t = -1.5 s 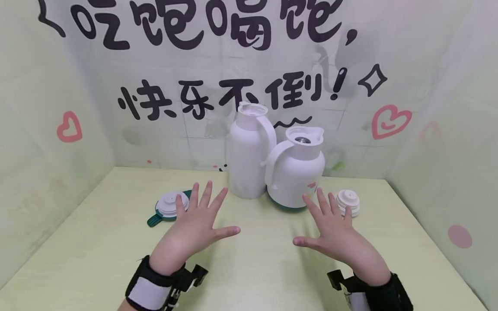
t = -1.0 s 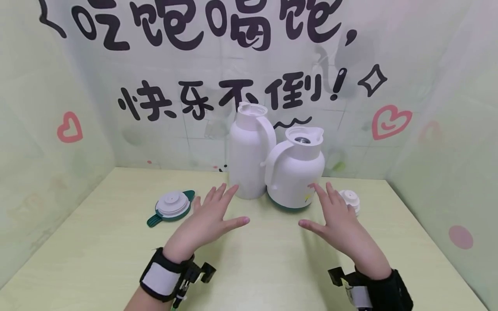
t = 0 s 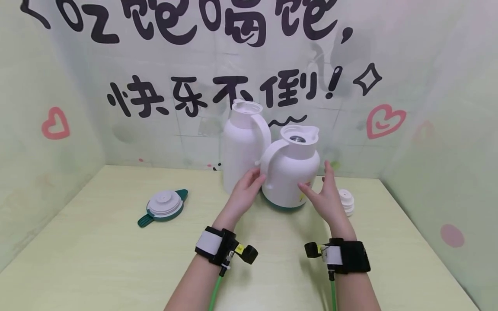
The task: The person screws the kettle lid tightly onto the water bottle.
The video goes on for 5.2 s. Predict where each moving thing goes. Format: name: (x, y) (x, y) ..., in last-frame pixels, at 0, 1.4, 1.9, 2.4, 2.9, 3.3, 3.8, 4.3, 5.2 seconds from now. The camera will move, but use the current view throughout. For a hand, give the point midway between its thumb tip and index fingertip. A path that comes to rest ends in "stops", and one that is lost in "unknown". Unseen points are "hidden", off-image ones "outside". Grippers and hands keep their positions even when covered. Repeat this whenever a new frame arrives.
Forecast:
short round white kettle with green base: (290, 170) (292, 173) (293, 179) (294, 187) (287, 195) (279, 211) (267, 227) (266, 229) (268, 231)
left hand: (257, 171) (275, 181) (276, 183) (274, 192) (271, 206) (269, 227) (272, 248) (272, 259) (275, 269)
right hand: (306, 171) (298, 174) (302, 174) (303, 180) (297, 187) (290, 198) (281, 211) (281, 214) (283, 217)

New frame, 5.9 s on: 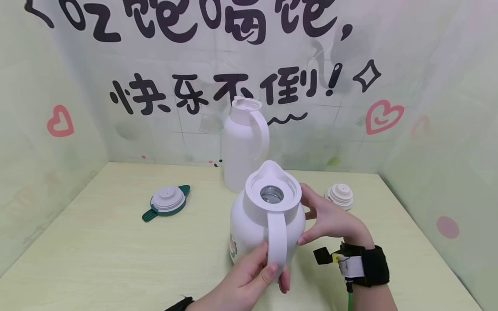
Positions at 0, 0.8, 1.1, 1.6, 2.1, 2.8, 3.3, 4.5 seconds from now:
left hand: (275, 264) (275, 266) (274, 266) (237, 236) (199, 190) (174, 181) (164, 184) (167, 193)
right hand: (282, 213) (282, 213) (282, 211) (291, 202) (319, 201) (280, 240) (267, 252) (254, 265)

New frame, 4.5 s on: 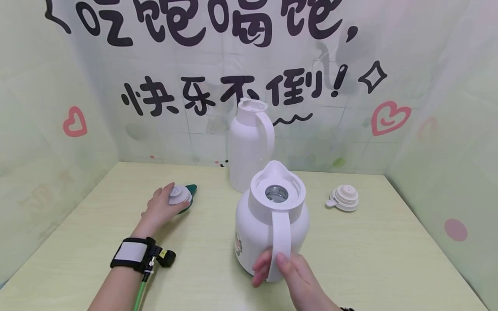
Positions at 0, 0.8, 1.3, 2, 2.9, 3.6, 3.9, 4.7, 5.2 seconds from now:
left hand: (175, 192) (173, 192) (174, 192) (171, 193) (169, 191) (171, 189) (170, 187) stops

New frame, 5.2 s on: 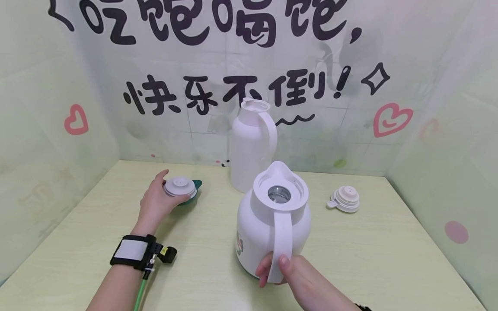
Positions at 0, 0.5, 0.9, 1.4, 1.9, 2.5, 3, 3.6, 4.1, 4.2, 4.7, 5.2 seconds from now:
green lid with white stopper: (180, 189) (180, 186) (179, 183) (180, 182) (180, 181) (180, 177) (180, 175) (180, 170) (184, 167) (185, 167) (190, 165) (192, 163)
left hand: (171, 183) (171, 180) (170, 177) (170, 176) (171, 175) (171, 173) (172, 171) (172, 168) (176, 166) (177, 166) (182, 166) (185, 166)

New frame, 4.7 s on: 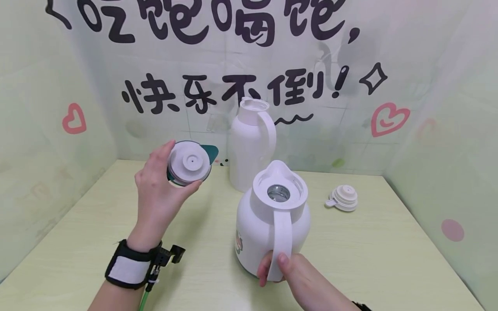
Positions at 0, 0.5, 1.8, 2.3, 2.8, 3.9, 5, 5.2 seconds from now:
green lid with white stopper: (189, 163) (192, 161) (193, 150) (204, 145) (223, 146) (252, 151) (261, 156) (262, 158)
left hand: (181, 164) (185, 165) (184, 154) (197, 151) (216, 153) (243, 155) (255, 162) (258, 163)

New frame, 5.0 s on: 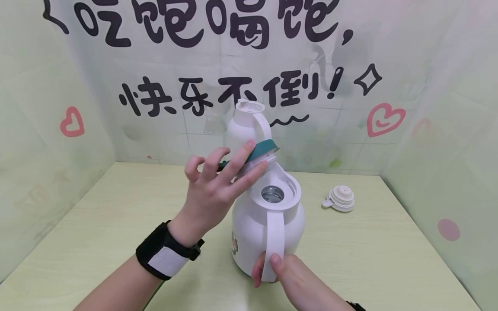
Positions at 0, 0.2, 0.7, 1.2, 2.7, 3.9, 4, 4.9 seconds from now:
green lid with white stopper: (254, 157) (255, 159) (261, 162) (266, 165) (273, 177) (275, 182) stops
left hand: (247, 163) (251, 164) (255, 170) (254, 174) (253, 194) (257, 202) (258, 206) (270, 175)

